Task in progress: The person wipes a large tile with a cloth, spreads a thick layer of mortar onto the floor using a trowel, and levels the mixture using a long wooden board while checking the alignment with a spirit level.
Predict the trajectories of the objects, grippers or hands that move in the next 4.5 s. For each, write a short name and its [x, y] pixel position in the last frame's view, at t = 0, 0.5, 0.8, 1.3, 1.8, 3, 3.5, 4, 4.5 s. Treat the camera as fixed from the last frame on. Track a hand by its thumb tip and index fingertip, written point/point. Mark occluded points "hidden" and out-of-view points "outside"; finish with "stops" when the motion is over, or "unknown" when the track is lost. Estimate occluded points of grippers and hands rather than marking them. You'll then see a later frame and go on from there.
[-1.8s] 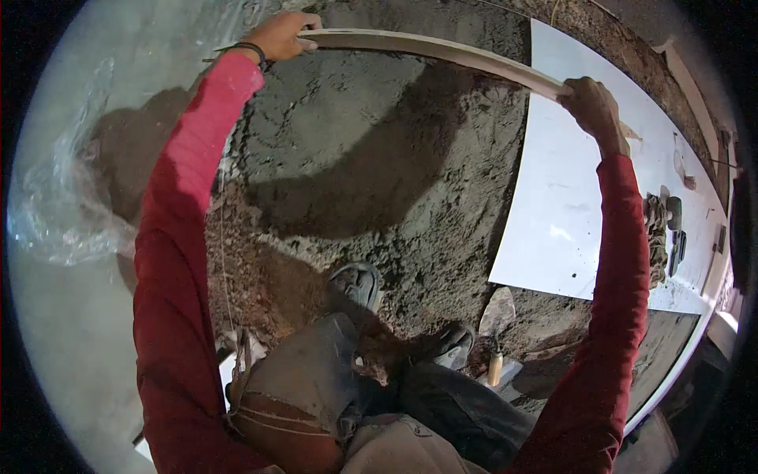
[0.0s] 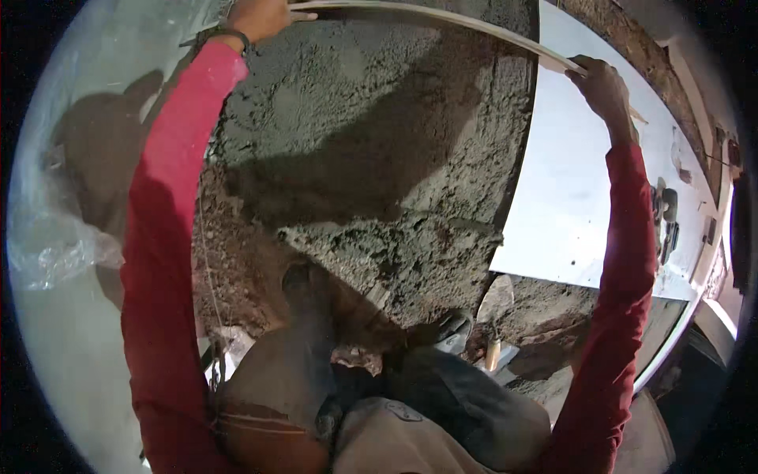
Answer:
long flat leveling board: [444, 15] [397, 189] [410, 157] [457, 10] hidden [439, 31] [459, 19] [413, 176] [412, 188]
left hand: [307, 11]/[311, 2] [259, 178]/[273, 162] [267, 150]/[278, 133] outside outside [296, 33]/[291, 22] [314, 11]/outside [266, 155]/[273, 142] [257, 170]/[269, 154]
right hand: [569, 66]/[572, 57] [544, 233]/[543, 222] [558, 198]/[557, 187] [574, 38]/[590, 34] [571, 59]/[590, 57] [597, 108]/[602, 96] [593, 88]/[601, 76] [568, 225]/[568, 213] [570, 232]/[569, 218]

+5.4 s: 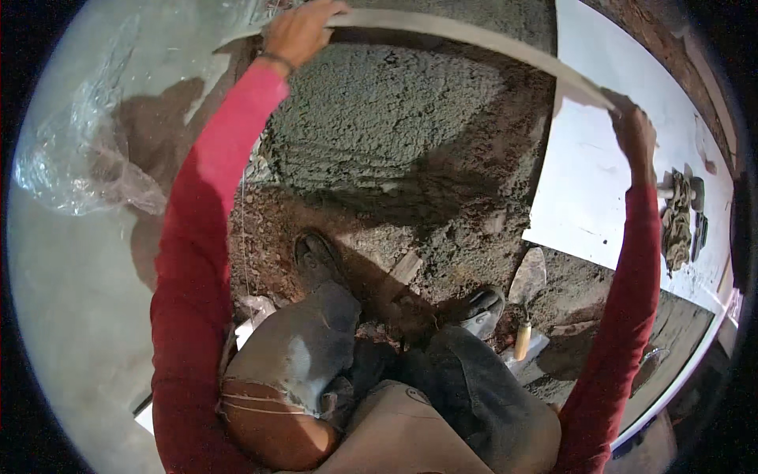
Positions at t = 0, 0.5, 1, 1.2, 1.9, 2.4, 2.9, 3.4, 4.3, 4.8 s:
long flat leveling board: [450, 30] [432, 182] [421, 111] [391, 35] [269, 65] [223, 51] [248, 49] [211, 61] [217, 107] [199, 94]
wooden-handled metal trowel: [526, 292] [526, 292] [527, 290] [528, 291] [443, 238] [450, 101] outside outside [427, 194] [385, 200]
left hand: [322, 35]/[337, 18] [296, 165]/[321, 145] [229, 134]/[237, 107] [221, 138]/[205, 117] [211, 207]/[190, 198] [196, 219]/[177, 213] [212, 237]/[198, 235] [201, 237]/[192, 235] [218, 236]/[206, 239] [209, 231]/[201, 230]
right hand: [612, 111]/[608, 96] [591, 232]/[590, 216] [525, 320]/[537, 315] [519, 324]/[526, 321] [452, 266]/[457, 259] [480, 156]/[483, 164] [451, 5]/[463, 7] outside [426, 248]/[429, 234] [409, 223]/[405, 220]

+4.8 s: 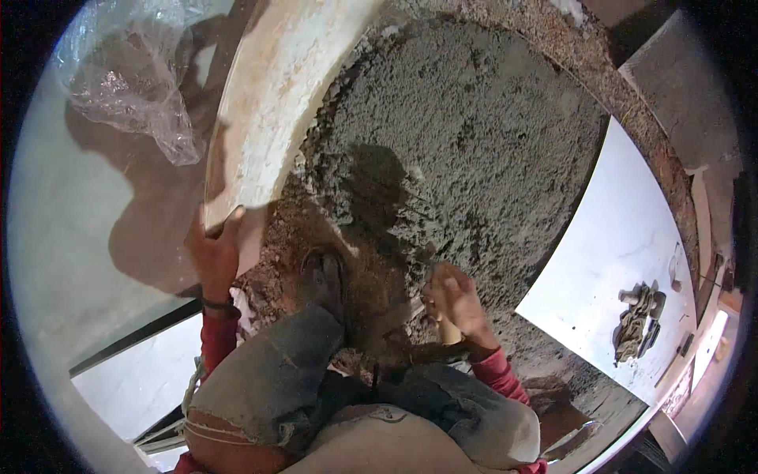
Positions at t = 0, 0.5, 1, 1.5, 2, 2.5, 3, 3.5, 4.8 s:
long flat leveling board: [290, 59] [317, 38] [321, 37] [274, 92] [258, 103] [256, 107] [254, 59] [283, 61] [238, 130]
wooden-handled metal trowel: [423, 246] [498, 32] [506, 47] [506, 197] [444, 212] [363, 214] [437, 72] [452, 32] [398, 212]
left hand: [237, 211]/[223, 205] [231, 220]/[216, 214] [241, 212]/[219, 201] [235, 218]/[217, 209] [218, 228]/[203, 224] [208, 236]/[194, 234] [199, 235]/[188, 234] [206, 244]/[195, 242] [221, 246]/[205, 235]
right hand: [441, 275]/[432, 270] [502, 62]/[510, 50] [516, 74]/[516, 66] [516, 249]/[519, 235] [453, 272]/[456, 256] [388, 258]/[387, 237] [469, 123]/[466, 106] [475, 60]/[472, 48] [437, 218]/[444, 207]

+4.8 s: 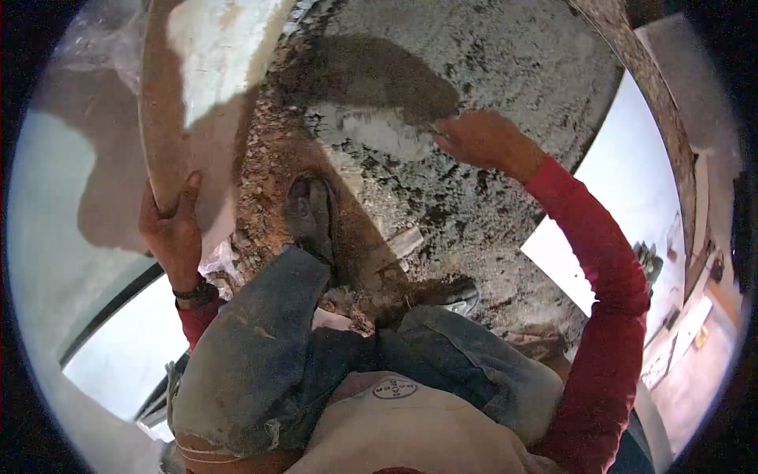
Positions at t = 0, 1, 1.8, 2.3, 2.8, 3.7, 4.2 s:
long flat leveling board: [213, 41] [236, 12] outside outside outside outside outside
wooden-handled metal trowel: [397, 133] [507, 220] [506, 233] [502, 229] [500, 226] [494, 222] [456, 176]
left hand: [192, 177]/[173, 168] [199, 177]/[181, 161] [248, 138]/[222, 114] [251, 136]/[225, 114] [257, 135]/[229, 115] [272, 140]/[235, 104] [253, 143]/[219, 119]
right hand: [442, 140]/[448, 130] [535, 246]/[542, 241] [491, 266]/[477, 272] [476, 263]/[477, 270] [478, 259]/[480, 266] [465, 247]/[459, 253] [437, 222]/[442, 216]

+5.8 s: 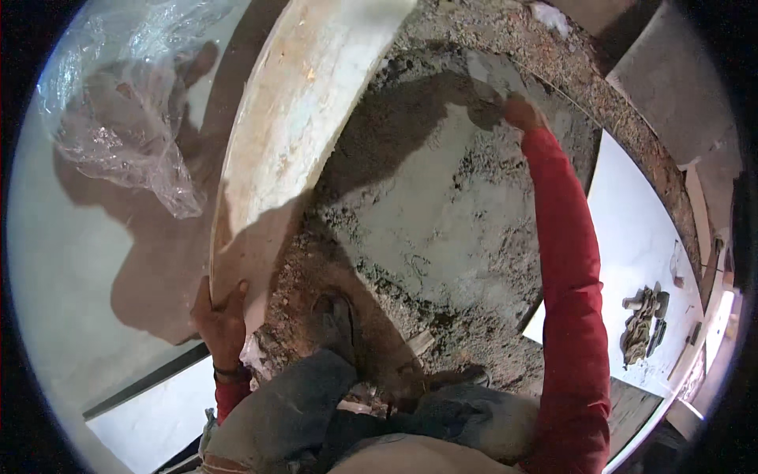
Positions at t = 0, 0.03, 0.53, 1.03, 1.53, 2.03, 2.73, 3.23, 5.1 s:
long flat leveling board: [298, 95] [293, 98] [312, 66] [294, 98] [305, 82] [330, 75] [479, 85] [573, 103] [592, 111]
wooden-handled metal trowel: [497, 85] [496, 83] [430, 100] [418, 125] [467, 137] [461, 187] [493, 343] [523, 398] [523, 398]
left hand: [242, 284]/[226, 278] [240, 282]/[224, 276] [255, 257]/[240, 246] [249, 266]/[231, 257] [253, 267]/[236, 253] [261, 258]/[239, 241] [335, 178]/[304, 146] [449, 50]/[452, 22] [463, 19]/[463, 2]
right hand: [497, 106]/[502, 102] [494, 103]/[500, 97] [457, 110]/[462, 110] [442, 148]/[443, 145] [495, 159]/[500, 150] [493, 215]/[493, 202] [498, 376]/[503, 369] [629, 281]/[650, 267] [645, 146]/[651, 136]

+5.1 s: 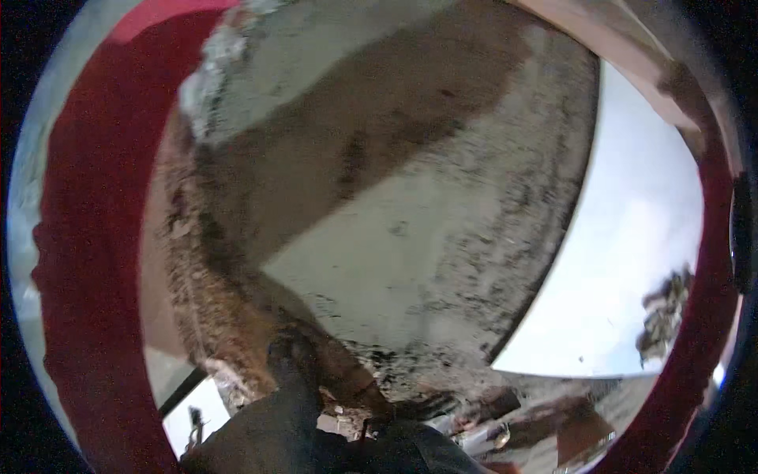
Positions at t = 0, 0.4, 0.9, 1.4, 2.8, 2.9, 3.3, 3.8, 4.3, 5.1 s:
long flat leveling board: [580, 24] [592, 31] outside [553, 8] [430, 228] [412, 263] [362, 336] [492, 116] [483, 89] [434, 200]
left hand: outside outside outside outside [262, 207]/[265, 194] [253, 230]/[263, 222] [241, 314]/[256, 296] [293, 86]/[292, 56] [292, 68]/[296, 53] [246, 177]/[254, 163]

